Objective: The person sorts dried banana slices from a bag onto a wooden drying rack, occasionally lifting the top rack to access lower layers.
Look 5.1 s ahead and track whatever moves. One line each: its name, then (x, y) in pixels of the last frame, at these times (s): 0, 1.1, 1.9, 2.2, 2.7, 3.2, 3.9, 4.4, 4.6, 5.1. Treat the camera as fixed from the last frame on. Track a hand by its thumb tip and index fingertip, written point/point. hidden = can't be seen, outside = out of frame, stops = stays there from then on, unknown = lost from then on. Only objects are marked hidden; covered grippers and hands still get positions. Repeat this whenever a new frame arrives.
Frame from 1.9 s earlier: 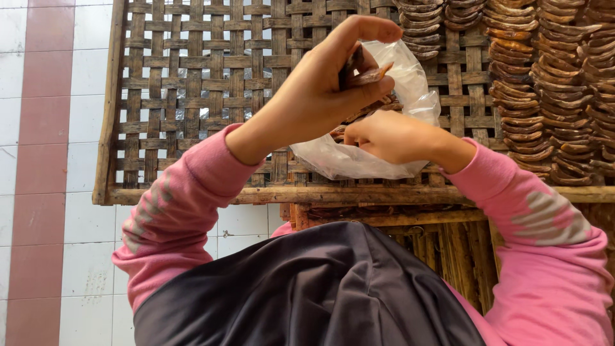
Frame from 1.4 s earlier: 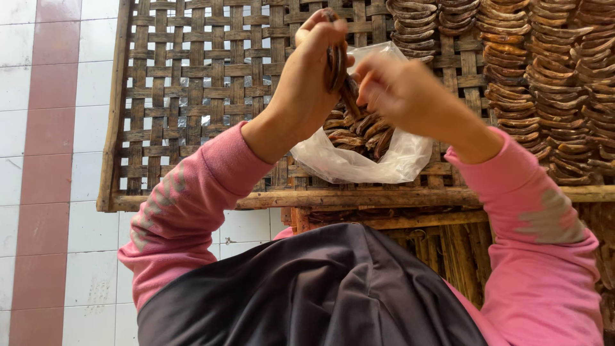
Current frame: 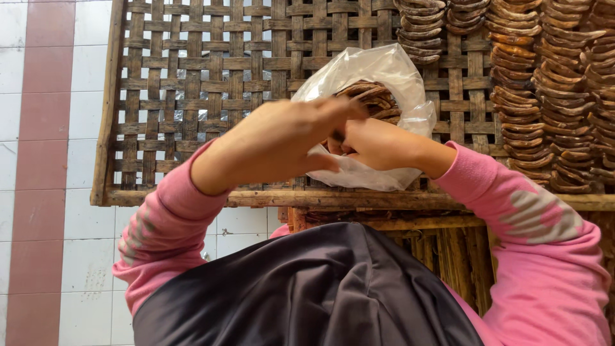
dried banana slice: hidden hidden hidden hidden (363, 84) (325, 134) hidden hidden hidden hidden
left hand: (334, 166)/(359, 113) (303, 170)/(330, 141) (303, 196)/(318, 181) (307, 129)/(325, 45) (363, 118)/(369, 26) (301, 190)/(327, 172) (305, 175)/(336, 157) (309, 184)/(330, 154) (312, 195)/(326, 160) (308, 158)/(309, 124)
right hand: (346, 158)/(344, 149) (347, 136)/(338, 128) (347, 150)/(339, 143) (343, 148)/(339, 141) (363, 95)/(365, 78) (344, 131)/(333, 122) (347, 128)/(342, 121) (429, 62)/(437, 43) (421, 69)/(427, 60) (402, 63)/(403, 51)

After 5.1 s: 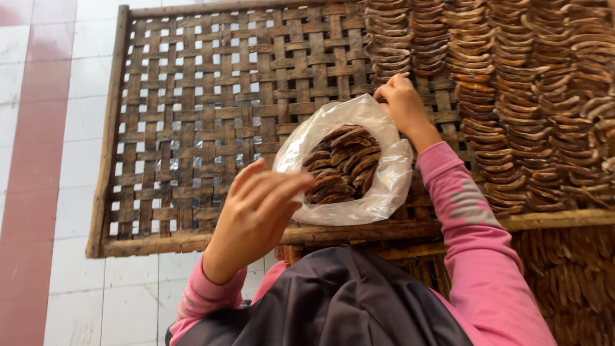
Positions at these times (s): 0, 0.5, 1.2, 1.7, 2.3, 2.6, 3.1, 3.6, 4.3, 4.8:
dried banana slice: hidden hidden (394, 90) (387, 82) (359, 133) (336, 154) hidden hidden hidden hidden
left hand: (300, 203)/(299, 174) (305, 188)/(253, 132) (283, 183)/(249, 130) (278, 180)/(241, 132) (280, 182)/(245, 132) (282, 180)/(247, 128) (283, 181)/(248, 129) (278, 178)/(244, 129) (305, 128)/(294, 79) (328, 59)/(343, 45)
right hand: (379, 105)/(378, 95) (348, 148)/(348, 146) (324, 170)/(321, 165) (376, 97)/(371, 87) (394, 118)/(394, 119) (339, 149)/(334, 142) (327, 163)/(324, 159) (372, 91)/(363, 84) (384, 90)/(377, 89) (325, 158)/(325, 148)

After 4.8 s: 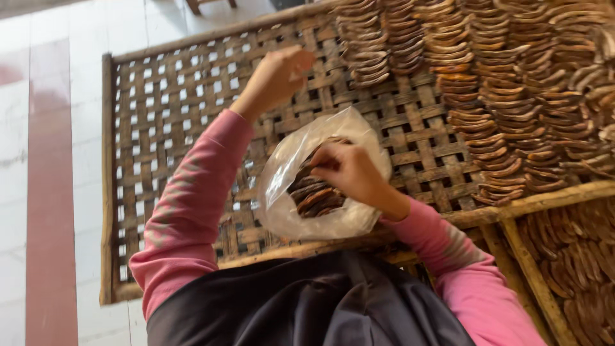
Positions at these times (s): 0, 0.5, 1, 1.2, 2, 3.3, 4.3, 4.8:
small bunch of dried banana slices: hidden (366, 69) (358, 70) (353, 78) (266, 63) hidden hidden hidden
left hand: (303, 74)/(315, 59) (358, 99)/(369, 73) (344, 97)/(357, 72) (342, 95)/(357, 73) (250, 62)/(267, 55) (312, 145)/(298, 96) (322, 59)/(349, 52) (342, 93)/(357, 85)
right hand: (312, 174)/(311, 163) (313, 183)/(315, 174) (315, 174)/(314, 166) (334, 150)/(335, 147) (342, 135)/(325, 145) (321, 157)/(319, 150) (423, 69)/(414, 72) (385, 65)/(381, 57)

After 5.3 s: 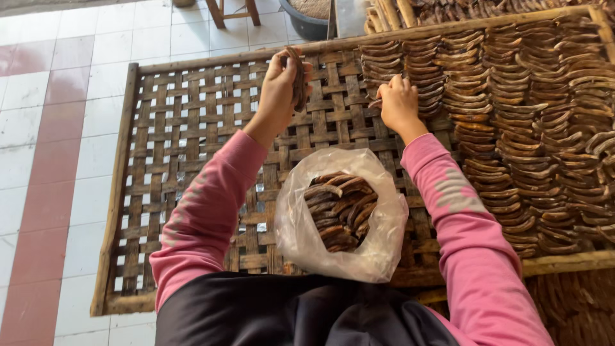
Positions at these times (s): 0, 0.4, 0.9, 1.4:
stack of dried banana slices: (298, 81) (328, 103) (314, 137) (314, 150)
curved dried banana slice: (379, 102) (383, 100) (341, 122) (343, 134)
dried banana slice: hidden (400, 92) (348, 185) hidden
left hand: (292, 59)/(299, 54) (353, 129)/(341, 77) (315, 157)/(326, 125) (316, 162)/(328, 134)
right hand: (382, 103)/(379, 97) (389, 100)/(400, 86) (348, 173)/(352, 161) (323, 188)/(321, 179)

